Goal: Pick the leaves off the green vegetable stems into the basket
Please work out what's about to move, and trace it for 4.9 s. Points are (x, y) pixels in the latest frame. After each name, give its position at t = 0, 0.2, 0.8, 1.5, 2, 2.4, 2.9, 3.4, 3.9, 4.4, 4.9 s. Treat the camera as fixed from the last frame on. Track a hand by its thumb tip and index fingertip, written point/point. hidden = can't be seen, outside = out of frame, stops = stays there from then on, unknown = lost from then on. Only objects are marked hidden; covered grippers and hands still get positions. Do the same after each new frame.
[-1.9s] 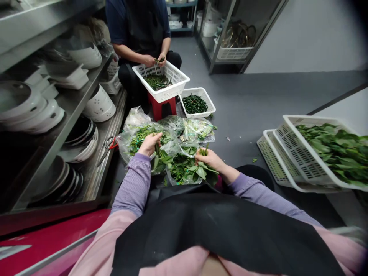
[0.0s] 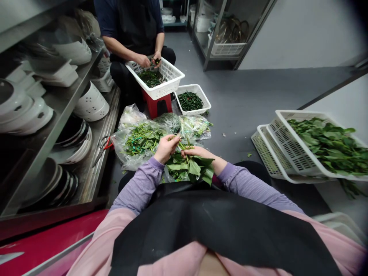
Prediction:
loose handful of leafy greens: (194, 163) (195, 164) (200, 158) (182, 160) (192, 158) (180, 166) (180, 168) (185, 167) (187, 164) (185, 162) (190, 160)
left hand: (223, 137)/(220, 141) (221, 136)/(218, 141) (189, 123)/(190, 129) (219, 133)/(228, 135) (221, 138)/(225, 143) (211, 134)/(219, 134) (216, 135)/(222, 134) (195, 133)/(191, 128) (225, 137)/(222, 143) (222, 139)/(219, 144) (221, 138)/(219, 141)
right hand: (225, 152)/(223, 154) (226, 151)/(227, 155) (238, 146)/(238, 152) (218, 151)/(217, 147) (229, 150)/(228, 149) (219, 158)/(218, 156) (219, 154)/(219, 156) (222, 155)/(223, 156) (223, 155)/(224, 153) (225, 151)/(224, 152) (236, 144)/(234, 147)

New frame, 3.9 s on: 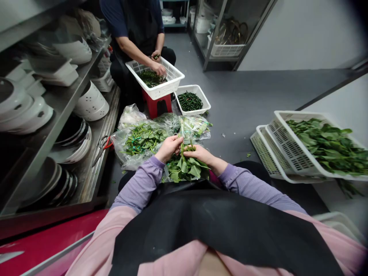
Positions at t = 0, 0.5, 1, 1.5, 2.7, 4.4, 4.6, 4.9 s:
loose handful of leafy greens: (187, 163) (185, 161) (190, 159) (198, 164) (363, 109) hidden hidden hidden
white basket of leafy greens: (324, 146) (324, 146) (324, 146) (324, 146) (324, 146) hidden (330, 111) (265, 113)
left hand: (226, 136)/(222, 142) (222, 139)/(219, 143) (222, 137)/(219, 140) (221, 135)/(218, 138) (211, 151)/(210, 153) (248, 157)/(246, 158) (268, 144)/(262, 146) (261, 144)/(254, 145)
right hand: (224, 154)/(224, 153) (225, 151)/(224, 151) (236, 143)/(234, 146) (227, 148)/(225, 151) outside unknown

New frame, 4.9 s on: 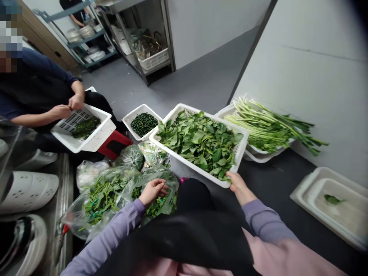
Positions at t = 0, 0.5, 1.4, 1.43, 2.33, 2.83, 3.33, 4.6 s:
white basket of leafy greens: (199, 143) (203, 164) (216, 164) stops
left hand: (206, 182)/(205, 182) (190, 204)/(190, 206) (195, 204)/(193, 210) (195, 205)/(193, 210) unknown
right hand: (264, 172)/(264, 169) (265, 190)/(264, 187) (253, 175)/(259, 172) (253, 176)/(259, 172) (230, 158)/(230, 154) (231, 159)/(232, 151) (223, 160)/(228, 152) unknown

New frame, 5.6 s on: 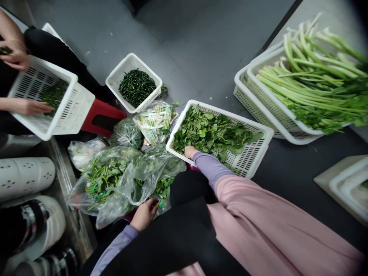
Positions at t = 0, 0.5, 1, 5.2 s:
white basket of leafy greens: (219, 140) (216, 142) (214, 145) hidden
left hand: (197, 203)/(199, 201) (202, 208)/(203, 204) (202, 210)/(203, 206) (193, 209)/(193, 199)
right hand: (221, 152)/(222, 148) (276, 157)/(277, 152) (280, 169)/(279, 164) (210, 199)/(208, 191)

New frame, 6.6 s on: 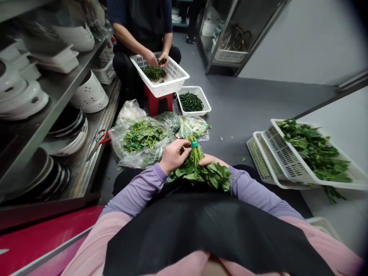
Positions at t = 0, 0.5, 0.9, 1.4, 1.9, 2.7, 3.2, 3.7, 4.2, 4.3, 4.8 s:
thick bundle of leafy stems: (200, 169) (198, 165) (201, 162) (213, 170) (208, 170) (205, 171) (205, 173) (213, 171) (227, 170) (225, 177) (220, 161)
teal tie band: (194, 144) (190, 142) (191, 139) (201, 149) (198, 148) (197, 151) (196, 153) (197, 157) (202, 153) (200, 164) (204, 147)
left hand: (230, 148)/(231, 146) (226, 148)/(226, 148) (226, 149)/(225, 149) (235, 154)/(233, 151) (234, 155)/(233, 154) (233, 151)/(230, 152) (231, 156)/(230, 159) (235, 152)/(232, 151) (223, 142)/(219, 141) (215, 135)/(211, 134) (216, 137)/(216, 125)
right hand: (238, 163)/(227, 158) (230, 163)/(228, 158) (233, 161)/(234, 156) (248, 164)/(234, 169) (242, 167)/(234, 165) (243, 170)/(232, 166) (241, 173)/(231, 168) (248, 182)/(240, 179) (258, 175)/(251, 172) (259, 178)/(252, 173) (254, 164)/(250, 159)

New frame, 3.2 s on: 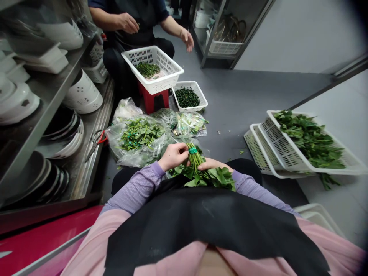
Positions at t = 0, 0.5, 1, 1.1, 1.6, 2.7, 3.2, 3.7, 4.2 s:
thick bundle of leafy stems: (202, 170) (211, 167) (224, 165) (223, 173) (218, 157) (210, 152) (181, 155) (185, 149) (180, 156)
teal tie band: (193, 151) (194, 155) (199, 150) (198, 162) (201, 144) hidden hidden hidden hidden
left hand: (227, 152)/(226, 154) (231, 148)/(228, 147) (219, 139)/(215, 137) (210, 132)/(206, 131) (212, 134)/(212, 122) unknown
right hand: (238, 167)/(229, 163) (245, 176)/(238, 173) (255, 169)/(248, 166) (256, 172)/(250, 167) (251, 158)/(247, 154) (239, 143)/(239, 139) (222, 151)/(225, 137) (239, 134)/(235, 136) (228, 154)/(226, 156)

